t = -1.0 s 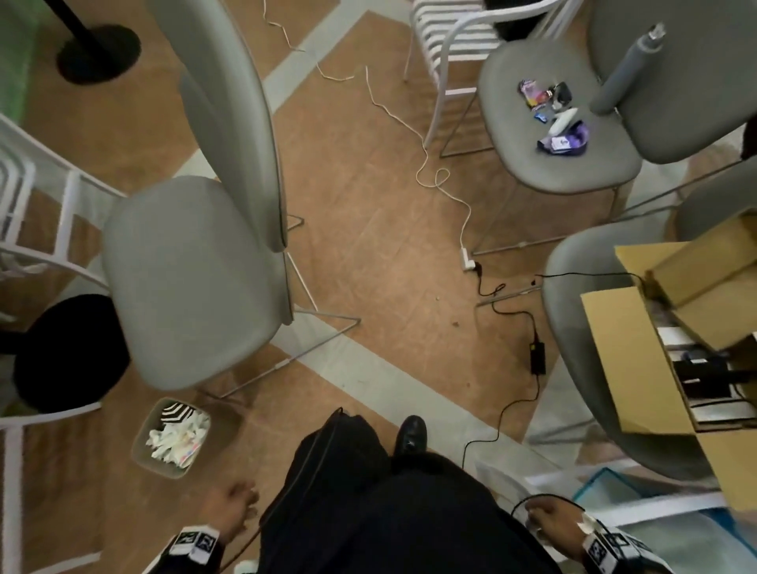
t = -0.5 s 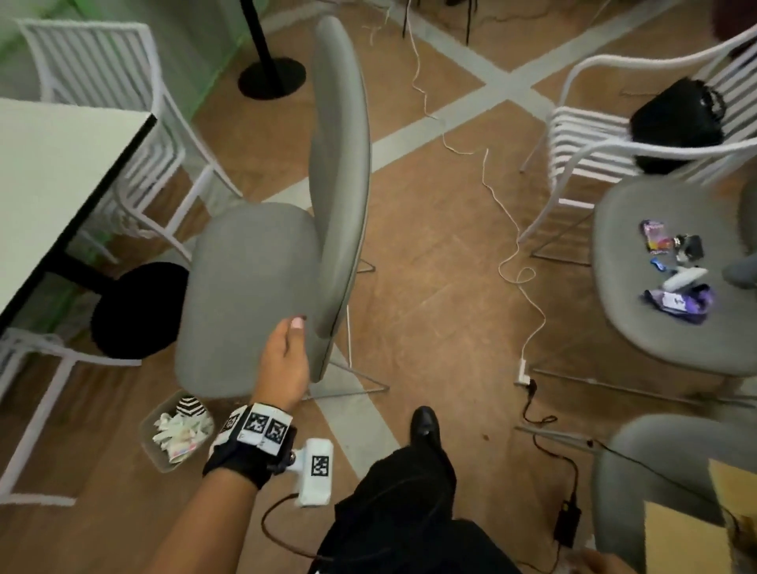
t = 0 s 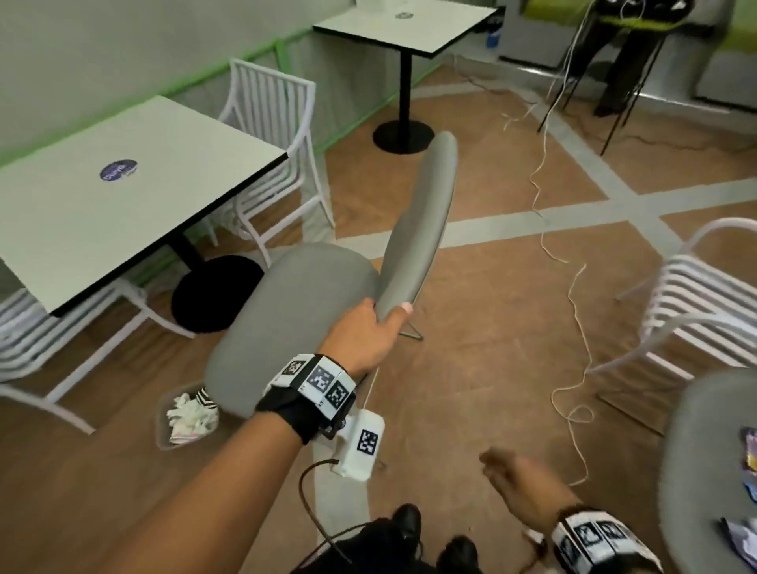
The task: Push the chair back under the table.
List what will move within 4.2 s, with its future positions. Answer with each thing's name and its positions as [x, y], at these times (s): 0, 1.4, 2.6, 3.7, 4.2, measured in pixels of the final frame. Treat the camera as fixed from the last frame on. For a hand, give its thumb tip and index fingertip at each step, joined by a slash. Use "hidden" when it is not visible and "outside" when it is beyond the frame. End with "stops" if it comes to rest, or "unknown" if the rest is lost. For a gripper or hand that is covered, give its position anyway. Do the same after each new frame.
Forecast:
grey padded chair with metal legs: [349, 290] [357, 303] [318, 297] [246, 255] [244, 258]
left hand: [408, 304]/[386, 316] [381, 267]/[383, 308] [270, 300]/[271, 328] [159, 223]/[161, 247] [152, 224]/[154, 250]
right hand: [481, 467]/[470, 467] [415, 197]/[434, 205] [379, 195]/[406, 205] [273, 147]/[297, 159] [270, 149]/[292, 159]

